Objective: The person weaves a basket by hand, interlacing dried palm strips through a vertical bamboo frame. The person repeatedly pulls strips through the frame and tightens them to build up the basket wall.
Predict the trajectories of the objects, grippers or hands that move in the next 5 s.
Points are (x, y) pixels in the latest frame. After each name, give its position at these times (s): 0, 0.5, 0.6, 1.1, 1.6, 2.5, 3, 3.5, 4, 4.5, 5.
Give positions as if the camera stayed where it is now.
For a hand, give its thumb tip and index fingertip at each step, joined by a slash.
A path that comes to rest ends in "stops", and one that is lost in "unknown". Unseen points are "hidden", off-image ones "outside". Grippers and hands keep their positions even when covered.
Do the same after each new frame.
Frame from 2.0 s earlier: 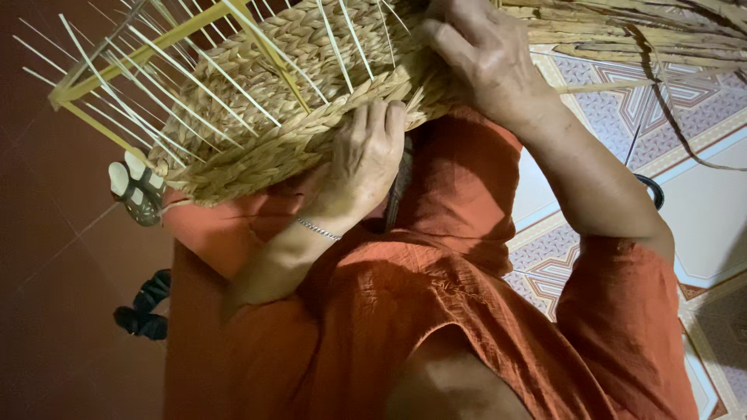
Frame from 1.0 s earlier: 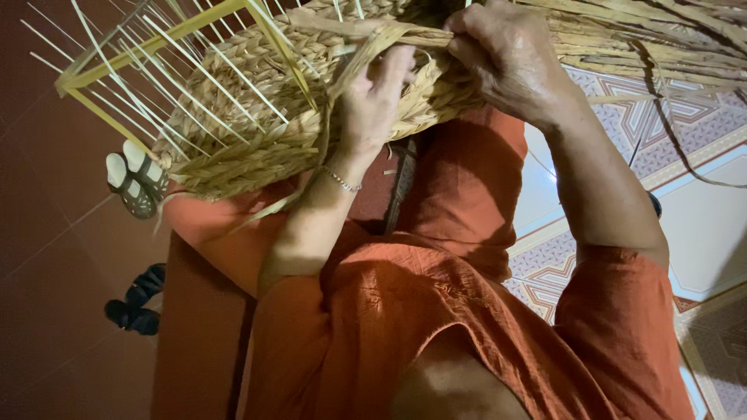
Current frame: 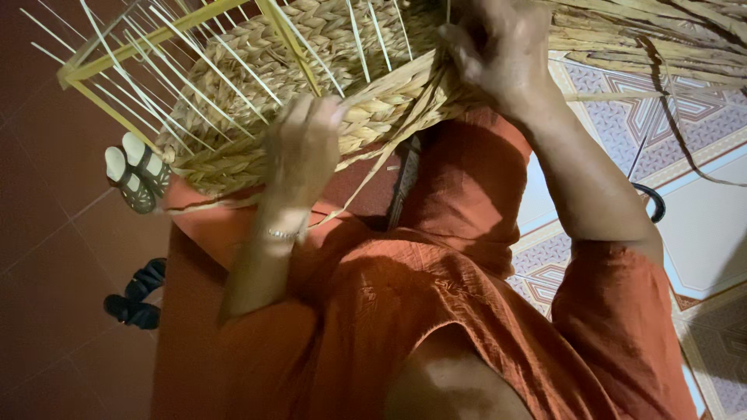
woven basket with bamboo frame: (309, 79) (308, 82) (307, 79) (306, 66) (308, 68) (317, 69) (315, 72) (308, 60) (314, 66) (325, 69) (324, 72)
dried palm weaving strips: (379, 91) (371, 92) (379, 86) (331, 6) (331, 63) (371, 85) (346, 84) (338, 62) (308, 63) (357, 94) (333, 89)
left hand: (348, 109)/(339, 99) (368, 123)/(367, 113) (349, 100)/(348, 89) (393, 47)/(393, 47) (377, 87)/(403, 87) (356, 117)/(343, 99) (319, 92)/(330, 77) (389, 33)/(382, 15) (379, 109)/(379, 91) (335, 112)/(330, 110) (334, 132)/(327, 125)
right hand: (453, 26)/(466, 25) (439, 73)/(431, 51) (437, 81)/(432, 55) (446, 44)/(449, 33) (421, 43)/(423, 27) (416, 31)/(429, 31) (409, 62)/(400, 46) (411, 56)/(409, 49) (399, 51)/(394, 46) (402, 37)/(418, 40) (388, 47)/(375, 39)

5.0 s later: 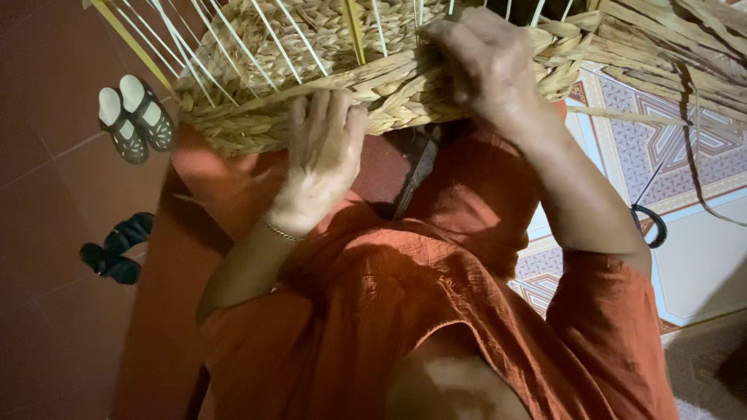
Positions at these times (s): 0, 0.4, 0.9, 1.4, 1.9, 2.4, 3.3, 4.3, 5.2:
woven basket with bamboo frame: (368, 56) (368, 46) (361, 42) (369, 45) (366, 54) (366, 54) (367, 38) (372, 51) (392, 78)
dried palm weaving strips: (373, 76) (344, 32) (343, 49) (371, 73) (357, 79) (347, 76) (307, 56) (359, 85) (350, 145)
left hand: (364, 119)/(359, 112) (401, 100)/(397, 84) (388, 19)/(400, 25) (372, 76)/(345, 47) (344, 94)/(326, 92) (318, 99)/(313, 106) (366, 48)/(363, 23) (337, 70)/(327, 79) (342, 93)/(334, 94)
right hand: (440, 41)/(430, 31) (437, 47)/(442, 42) (441, 40)/(442, 35) (426, 59)/(438, 55) (423, 34)/outside (414, 85)/(399, 52) (418, 51)/(418, 44) (400, 45)/(418, 49) (596, 134)/(596, 119)

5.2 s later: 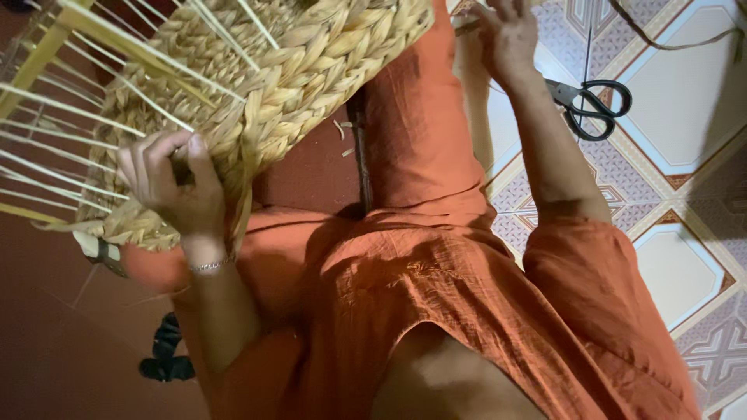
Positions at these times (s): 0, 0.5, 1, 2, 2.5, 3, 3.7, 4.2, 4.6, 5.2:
woven basket with bamboo frame: (222, 99) (242, 81) (237, 71) (198, 90) (198, 90) (198, 90) (198, 90) (198, 90) (198, 90) (177, 102)
dried palm weaving strips: (239, 175) (238, 161) (239, 156) (231, 165) stops
long dried palm strip: hidden hidden outside (378, 122) (366, 94) (347, 84) (273, 82) (251, 106) (256, 170) (175, 117)
left hand: (193, 136)/(187, 142) (195, 139)/(187, 144) (193, 133)/(182, 133) (366, 77)/(381, 57) (358, 96)/(356, 85) (343, 93)/(334, 77) (99, 100)/(121, 80) (180, 97)/(205, 57) (165, 127)/(190, 123) outside

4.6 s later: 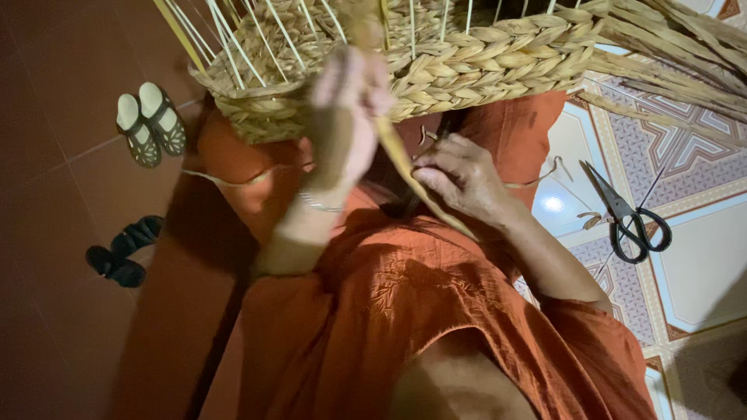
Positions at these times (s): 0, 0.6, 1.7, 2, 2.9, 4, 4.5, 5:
woven basket with bamboo frame: (391, 49) (370, 55) (378, 48) (378, 52) (366, 38) (374, 39) (371, 40) (364, 47)
dried palm weaving strips: (274, 170) (274, 170) (237, 111) (347, 108) (223, 117) (302, 92) (292, 103) (267, 109)
long dried palm strip: (391, 140) (356, 65) (284, 88) (298, 85) (226, 65) (324, 17) (300, 67) (240, 83)
left hand: (356, 68)/(366, 76) (55, 65)/(60, 73) (381, 58)/(387, 48) (359, 135)/(344, 107) (369, 62)/(372, 37) (313, 52)/(309, 25) (242, 47)/(248, 68) (190, 104)/(180, 89)
right hand: (419, 171)/(423, 162) (439, 50)/(436, 31) (419, 33)/(426, 26) (406, 31)/(406, 7) (399, 12)/outside (375, 13)/outside (374, 12)/outside (372, 33)/(360, 13)

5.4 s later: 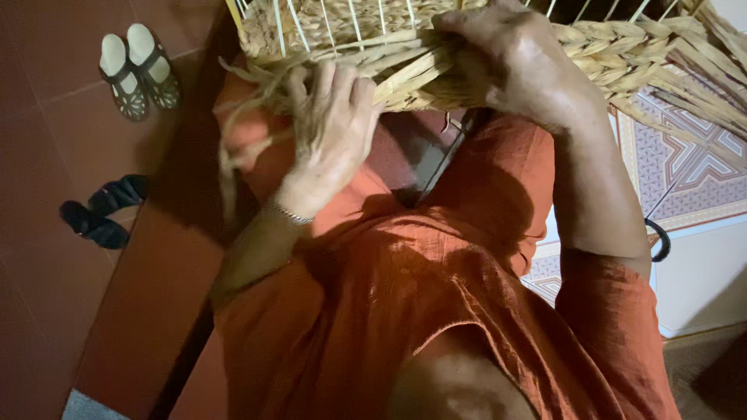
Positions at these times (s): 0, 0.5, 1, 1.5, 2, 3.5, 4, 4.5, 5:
woven basket with bamboo frame: (444, 44) (447, 41) (458, 34) (464, 37) (464, 40) (468, 37) (473, 34) (471, 41) (478, 37)
dried palm weaving strips: (397, 79) (424, 4) outside (334, 56) (378, 70) (375, 4) (367, 6) (370, 76) (372, 80)
left hand: (380, 105)/(363, 84) (416, 59)/(411, 44) (394, 17)/(393, 18) (422, 97)/(411, 65) (356, 82)/(347, 80) (408, 57)/(396, 36) (359, 42)/(378, 47) (358, 83)/(340, 48) (336, 76)/(324, 61)
right hand: (462, 59)/(445, 20) (453, 28)/(462, 28) (453, 27)/(459, 20) (428, 30)/(429, 35) (434, 27)/(446, 42) (423, 34)/(426, 26) (423, 38)/(428, 26) (419, 53)/(431, 51) (423, 27)/(438, 6)

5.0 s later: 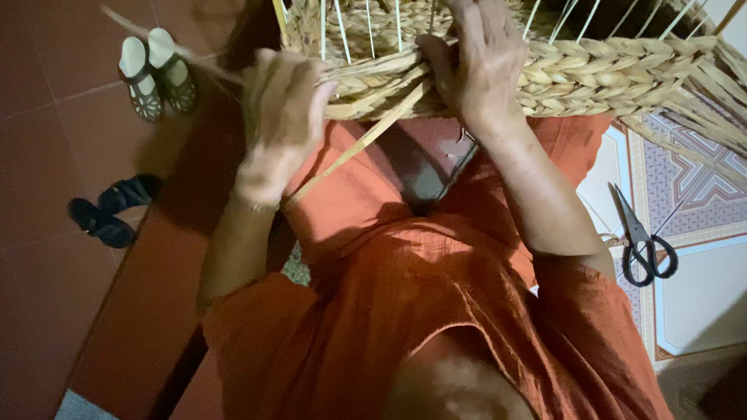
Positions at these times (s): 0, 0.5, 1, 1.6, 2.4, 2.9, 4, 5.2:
woven basket with bamboo frame: (484, 49) (485, 56) (489, 48) (498, 57) (498, 71) (492, 69) (488, 59) (502, 65)
dried palm weaving strips: (379, 87) (380, 77) (386, 12) (338, 52) (323, 78) (370, 65) (354, 106) (373, 102)
left hand: (344, 83)/(333, 68) (367, 97)/(355, 94) (409, 45)/(404, 29) (397, 98)/(401, 74) (376, 164)/(384, 125) (344, 76)/(332, 46) (345, 73)/(324, 51) (335, 53)/(317, 36)
right hand: (431, 38)/(447, 18) (424, 69)/(418, 48) (432, 45)/(432, 39) (427, 52)/(425, 53) (407, 68)/(400, 51) (400, 71)/(405, 69) (397, 62)/(406, 61) (649, 78)/(725, 48)

